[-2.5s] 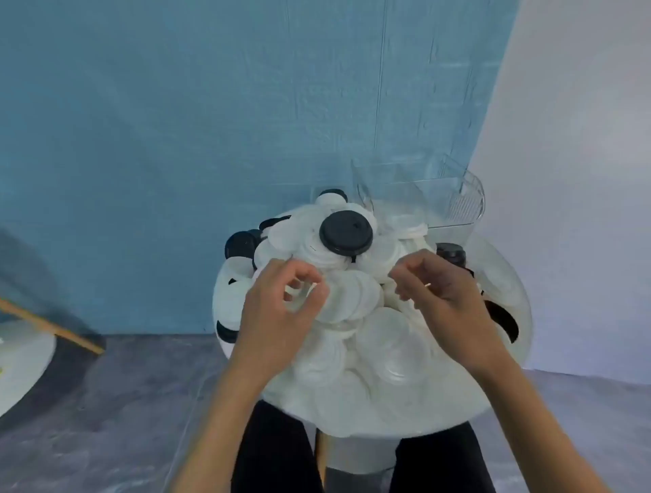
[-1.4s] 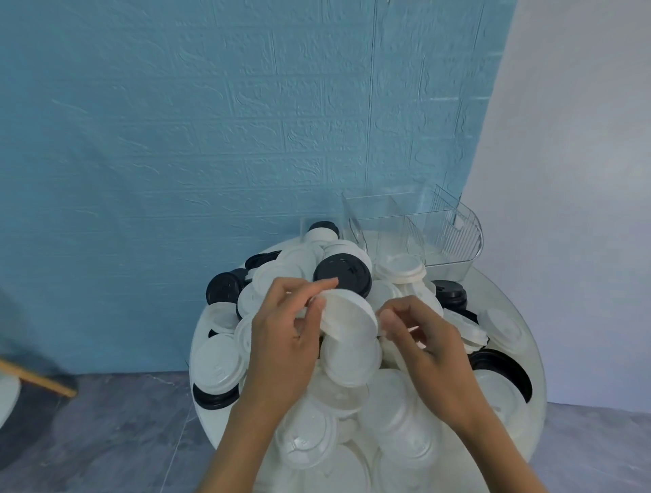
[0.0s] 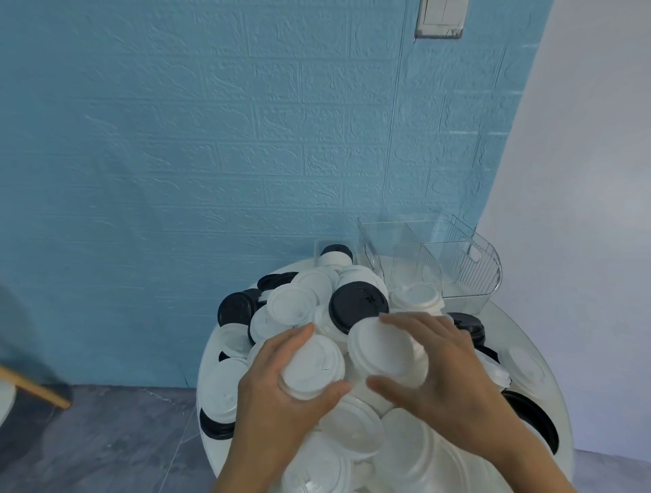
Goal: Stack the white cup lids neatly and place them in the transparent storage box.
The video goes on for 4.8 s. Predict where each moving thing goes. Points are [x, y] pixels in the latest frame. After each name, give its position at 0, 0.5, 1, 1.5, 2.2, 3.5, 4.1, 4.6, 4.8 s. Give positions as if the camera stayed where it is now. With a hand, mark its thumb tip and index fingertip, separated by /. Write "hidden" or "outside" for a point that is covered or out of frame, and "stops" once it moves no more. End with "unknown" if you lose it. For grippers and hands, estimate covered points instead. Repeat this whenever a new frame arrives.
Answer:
stack of white cup lids: [311, 367] [339, 374] [331, 368] [342, 369] [368, 324] [349, 339] [371, 371] [375, 398] [368, 392]
white cup lid: [382, 349] [344, 364] hidden hidden hidden hidden hidden hidden hidden
white cup lid: hidden [443, 337] [442, 334] [441, 332] [373, 315] hidden hidden hidden hidden
white cup lid: hidden hidden hidden hidden hidden hidden [441, 380] [383, 378] [372, 375]
left hand: [352, 399]/[320, 330] [380, 414]/[319, 308] [371, 404]/[344, 338] [376, 400]/[360, 338] [405, 361]/[356, 264] [387, 362]/[353, 296] [411, 393]/[368, 319] [436, 428]/[363, 314] [425, 413]/[362, 318]
right hand: [369, 390]/[373, 321] [327, 414]/[330, 341] [410, 338]/[413, 305] [420, 340]/[441, 305] [348, 351]/[355, 290] [417, 371]/[430, 326] [420, 390]/[440, 336] [359, 393]/[368, 353] [347, 378]/[351, 360]

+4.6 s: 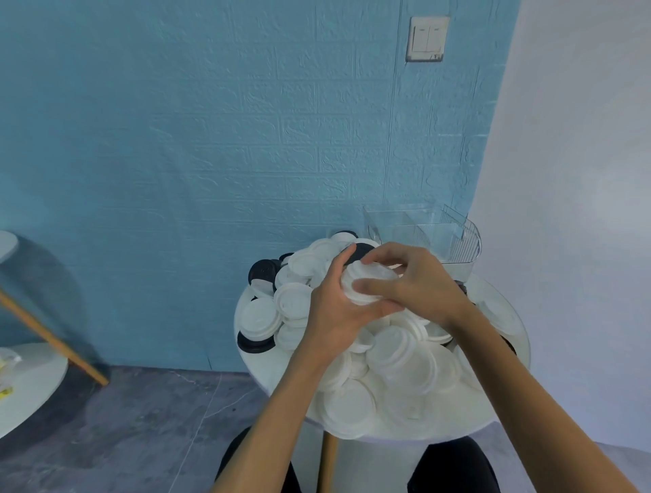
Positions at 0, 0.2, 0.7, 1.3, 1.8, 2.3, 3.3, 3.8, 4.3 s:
stack of white cup lids: [364, 286] [359, 280] [349, 281] [341, 285] [350, 277] [342, 274] [351, 276] [355, 280] [344, 276]
white cup lid: hidden hidden hidden [403, 299] [355, 270] hidden hidden hidden hidden
white cup lid: hidden hidden hidden hidden hidden hidden [403, 279] [382, 256] hidden
left hand: [404, 304]/[359, 244] [397, 296]/[358, 244] [379, 286]/[348, 262] [369, 293]/[341, 269] [381, 289]/[345, 247] [371, 285]/[343, 258] [382, 288]/[349, 252] [388, 291]/[355, 250] [374, 289]/[343, 258]
right hand: [354, 286]/[361, 264] [346, 274]/[349, 269] [386, 290]/[387, 284] [379, 303]/[397, 279] [348, 267]/[357, 251] [379, 314]/[389, 270] [403, 265]/[401, 241] [388, 243]/[393, 228] [379, 290]/[383, 278]

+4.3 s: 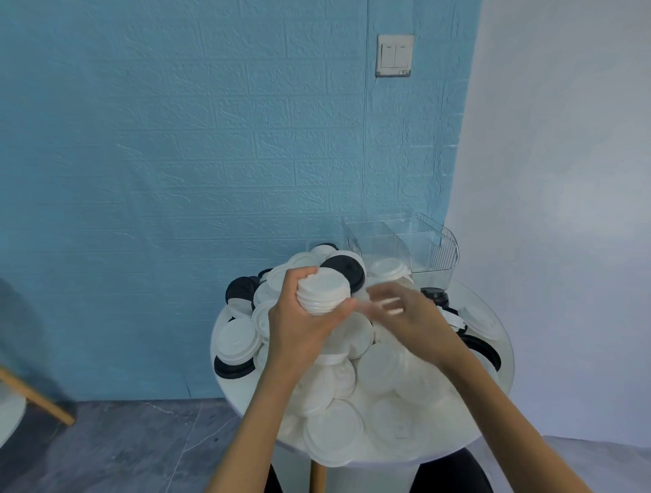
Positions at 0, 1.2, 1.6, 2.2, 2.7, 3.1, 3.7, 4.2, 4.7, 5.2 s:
stack of white cup lids: [323, 291] [341, 290] [334, 287] [317, 287] [314, 285] [319, 287] [335, 285] [302, 286] [288, 285] [322, 286]
white cup lid: hidden [348, 271] [335, 278] hidden hidden hidden hidden hidden hidden hidden
white cup lid: hidden hidden hidden [372, 305] [380, 290] [396, 275] [342, 271] hidden hidden hidden
white cup lid: hidden hidden hidden [329, 349] [329, 349] [329, 349] [329, 349] [329, 349] [329, 325] [328, 264]
left hand: [355, 303]/[322, 273] [376, 301]/[336, 259] [376, 299]/[335, 258] [348, 299]/[313, 263] [346, 298]/[310, 261] [350, 300]/[315, 264] [367, 302]/[329, 253] [330, 288]/[298, 264] [315, 293]/[280, 266] [350, 303]/[311, 255]
right hand: [361, 304]/[364, 291] [353, 258]/[353, 253] [339, 263]/[339, 262] [358, 316]/[360, 283] [359, 300]/[383, 267] [385, 288]/[407, 264] [335, 290]/[342, 265] [324, 294]/[331, 268] [324, 335]/[329, 337] [336, 258]/[336, 252]

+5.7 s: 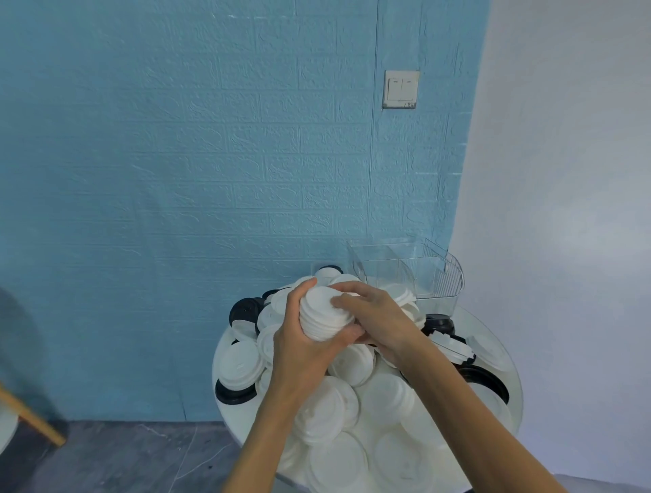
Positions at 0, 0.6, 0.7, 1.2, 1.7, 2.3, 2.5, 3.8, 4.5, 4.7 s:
stack of white cup lids: [325, 313] [303, 310] [302, 311] [303, 310] [301, 311] [319, 308] [320, 309] [289, 313] [258, 304] [259, 307]
white cup lid: [352, 363] [345, 356] [346, 355] [346, 353] [361, 292] [322, 296] [323, 297] hidden hidden hidden
left hand: [361, 328]/[322, 282] [334, 321]/[298, 286] [334, 321]/[298, 286] [333, 321]/[298, 286] [333, 324]/[296, 287] [361, 325]/[310, 272] [355, 321]/[314, 277] [317, 324]/[282, 287] [289, 304]/[247, 278] [293, 307]/[248, 279]
right hand: [331, 300]/[325, 292] [329, 355]/[341, 335] [336, 350]/[341, 328] [338, 369]/[338, 336] [371, 277]/[372, 264] [326, 284]/[325, 284] [322, 286]/[322, 287] [297, 286]/[301, 258] [307, 301]/[314, 285] [301, 319]/[312, 302]

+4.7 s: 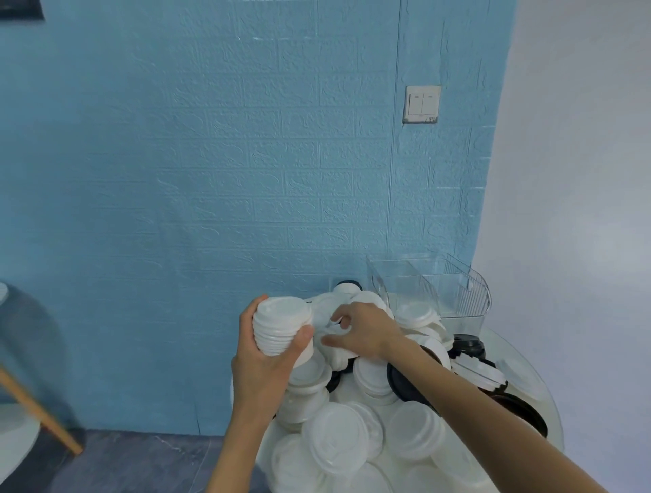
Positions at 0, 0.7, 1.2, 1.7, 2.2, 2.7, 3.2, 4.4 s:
stack of white cup lids: [282, 326] [301, 331] [321, 327] [295, 325] [305, 325] [331, 312] [362, 293] [447, 210]
white cup lid: [335, 327] [349, 299] [321, 311] hidden hidden hidden hidden hidden
white cup lid: hidden [348, 352] [348, 352] [336, 353] [355, 294] [337, 292] [369, 275] hidden
left hand: [316, 327]/[271, 297] [333, 339]/[292, 301] [351, 342]/[307, 291] [321, 335]/[283, 297] [332, 336]/[294, 297] [360, 326]/[323, 288] [396, 311]/[354, 271] [465, 229]/[434, 209]
right hand: [322, 338]/[332, 320] [364, 289]/[364, 288] [332, 301]/[332, 307] [346, 382]/[321, 330] [348, 324]/[340, 273] [322, 317]/[318, 285] [351, 307]/[339, 271] [448, 189]/[446, 197]

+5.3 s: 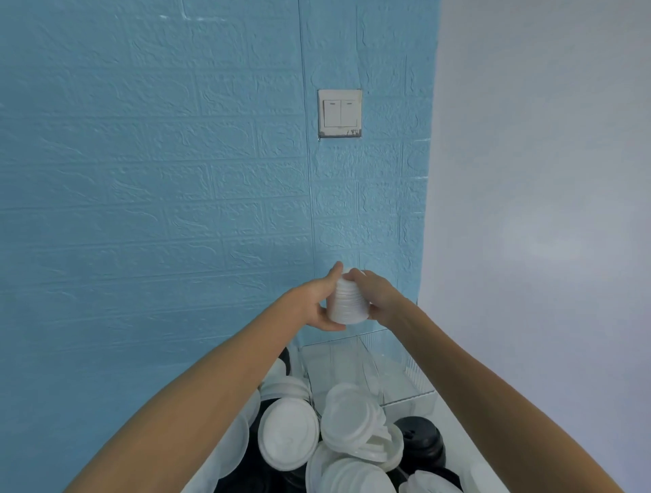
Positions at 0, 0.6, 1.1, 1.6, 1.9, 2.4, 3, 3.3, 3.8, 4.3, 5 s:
stack of white cup lids: [348, 301] [364, 298] [373, 301] [373, 311] [370, 319] [374, 326] [378, 325] [381, 327] [384, 347] stops
left hand: [348, 263]/[338, 298] [361, 267]/[356, 290] [360, 275]/[357, 293] [346, 287]/[342, 296] [352, 290]/[351, 302] [360, 308]/[361, 304] [362, 300]/[370, 297] [359, 302]/[371, 297] [371, 308]/[375, 310] [367, 318]/[370, 328] [340, 287]/[332, 271]
right hand: [344, 275]/[345, 281] [366, 269]/[364, 290] [378, 279]/[376, 298] [369, 291]/[374, 304] [362, 297]/[374, 312] [374, 315]/[372, 321] [378, 307]/[384, 309] [376, 302]/[380, 298] [379, 315]/[378, 318] [390, 319]/[389, 310] [347, 291]/[359, 274]

